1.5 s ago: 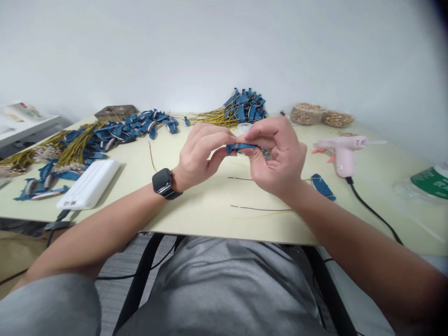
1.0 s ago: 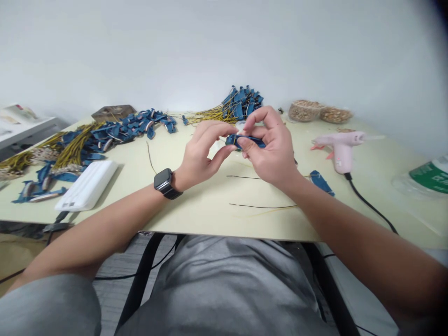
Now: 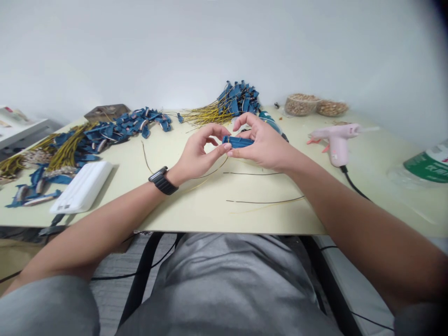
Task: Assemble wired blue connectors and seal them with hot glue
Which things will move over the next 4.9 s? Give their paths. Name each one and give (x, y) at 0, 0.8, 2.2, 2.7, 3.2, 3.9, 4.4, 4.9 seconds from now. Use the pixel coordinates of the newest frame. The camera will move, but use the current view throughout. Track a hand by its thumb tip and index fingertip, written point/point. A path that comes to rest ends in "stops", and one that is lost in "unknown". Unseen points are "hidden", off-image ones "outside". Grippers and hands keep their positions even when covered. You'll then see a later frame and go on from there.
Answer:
blue connector with yellow and black wires: (238, 142) (237, 143) (228, 139) (229, 135) (228, 136) (230, 137) (218, 126) (230, 145)
left hand: (233, 150)/(229, 137) (236, 154)/(229, 137) (234, 153)/(228, 134) (236, 149)/(229, 130) (238, 149)/(227, 130) (237, 144)/(224, 132) (220, 124)/(205, 125) (229, 145)/(221, 140)
right hand: (225, 158)/(234, 133) (226, 158)/(238, 132) (220, 139)/(233, 128) (220, 134)/(239, 125) (218, 131)/(238, 126) (222, 132)/(234, 130) (311, 75)/(298, 110) unknown

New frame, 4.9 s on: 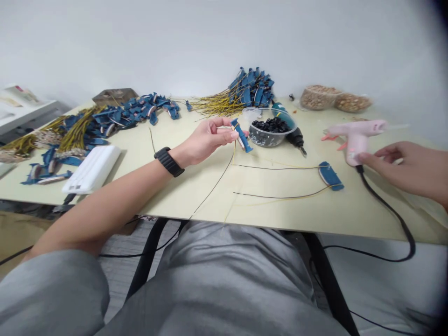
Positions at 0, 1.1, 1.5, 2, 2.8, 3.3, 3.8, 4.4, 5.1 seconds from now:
blue connector with yellow and black wires: (242, 135) (234, 145) (231, 144) (232, 148) stops
pink hot glue gun: (356, 136) (330, 87) (292, 118) (286, 124) (284, 125) stops
left hand: (241, 135)/(232, 130) (232, 140)/(230, 141) (230, 141)/(231, 141) (231, 143)/(235, 145) (230, 145)/(230, 146) stops

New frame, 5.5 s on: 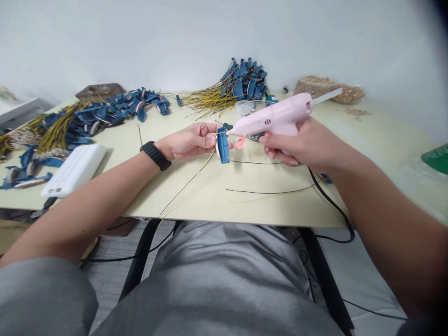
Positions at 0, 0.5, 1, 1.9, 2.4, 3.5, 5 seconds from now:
blue connector with yellow and black wires: (223, 147) (223, 147) (223, 148) (223, 148) (223, 148) (223, 148) (220, 138)
pink hot glue gun: (277, 119) (278, 118) (277, 118) (278, 119) (278, 118) (274, 129) (276, 129)
left hand: (220, 139)/(222, 141) (219, 140)/(224, 142) (221, 143)/(228, 143) (222, 144)/(225, 144) (221, 141)/(226, 143) (223, 141)/(225, 142) (217, 134)/(220, 130)
right hand: (250, 142)/(269, 146) (253, 143)/(270, 149) (254, 143)/(270, 148) (259, 143)/(271, 149) (251, 144)/(272, 150) (254, 149)/(284, 156) (255, 155)/(282, 154)

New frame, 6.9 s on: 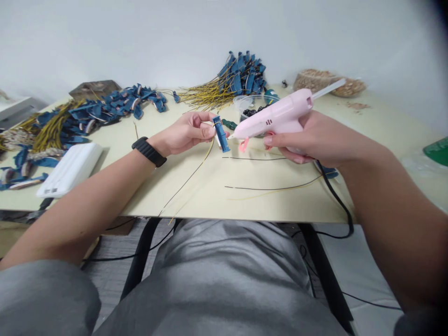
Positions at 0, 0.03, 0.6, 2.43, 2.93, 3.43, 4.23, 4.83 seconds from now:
blue connector with yellow and black wires: (221, 134) (221, 134) (220, 147) (199, 167) (204, 159) (208, 157) (221, 153) (225, 153)
pink hot glue gun: (278, 119) (278, 119) (288, 109) (386, 85) (351, 118) (346, 122) stops
left hand: (220, 130)/(217, 125) (220, 130)/(217, 125) (217, 140)/(222, 138) (193, 162)/(206, 156) (197, 154)/(212, 147) (202, 153)/(216, 146) (218, 151)/(225, 143) (222, 151)/(228, 140)
right hand: (254, 146)/(283, 147) (253, 145)/(281, 146) (260, 137)/(273, 139) (343, 109)/(349, 113) (333, 131)/(336, 138) (360, 158)/(356, 166) (224, 150)/(230, 156) (226, 148)/(231, 154)

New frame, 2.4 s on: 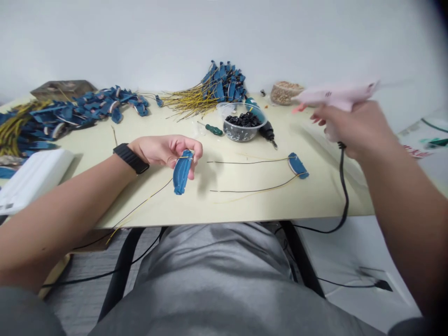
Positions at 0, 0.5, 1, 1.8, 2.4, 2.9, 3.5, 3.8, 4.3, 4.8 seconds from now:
blue connector with yellow and black wires: (183, 173) (188, 164) (192, 162) (205, 158) (209, 158) stops
pink hot glue gun: (338, 101) (316, 126) (310, 131) stops
left hand: (176, 168)/(190, 162) (181, 160)/(196, 152) (186, 159)/(200, 151) (202, 157)/(208, 149) (205, 156)/(211, 146) (205, 156)/(211, 145) (207, 158)/(212, 147) (206, 158)/(211, 148) (204, 154)/(211, 144) (204, 155)/(210, 144)
right hand: (309, 118)/(315, 122) (303, 137)/(306, 143) (324, 160)/(321, 167) (208, 155)/(214, 160) (210, 153)/(214, 159) (208, 152)/(215, 158) (214, 152)/(214, 158) (215, 151)/(215, 158) (218, 146)/(218, 152) (210, 150)/(213, 154)

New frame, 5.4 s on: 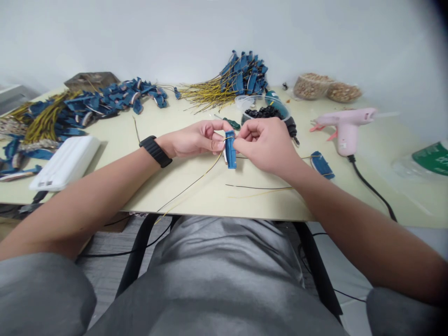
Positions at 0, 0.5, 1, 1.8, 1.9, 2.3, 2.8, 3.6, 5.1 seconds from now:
left hand: (230, 147)/(230, 138) (230, 149)/(231, 141) (229, 151)/(229, 143) (223, 151)/(227, 142) (223, 151)/(227, 142) (224, 150)/(227, 142) (220, 146)/(227, 138) (224, 147)/(228, 140) (220, 148)/(228, 136)
right hand: (235, 144)/(238, 147) (232, 145)/(238, 150) (236, 146)/(239, 154) (232, 150)/(237, 152) (231, 151)/(237, 152) (232, 152)/(237, 150) (245, 127)/(253, 136) (230, 146)/(233, 151) (224, 175)/(211, 126)

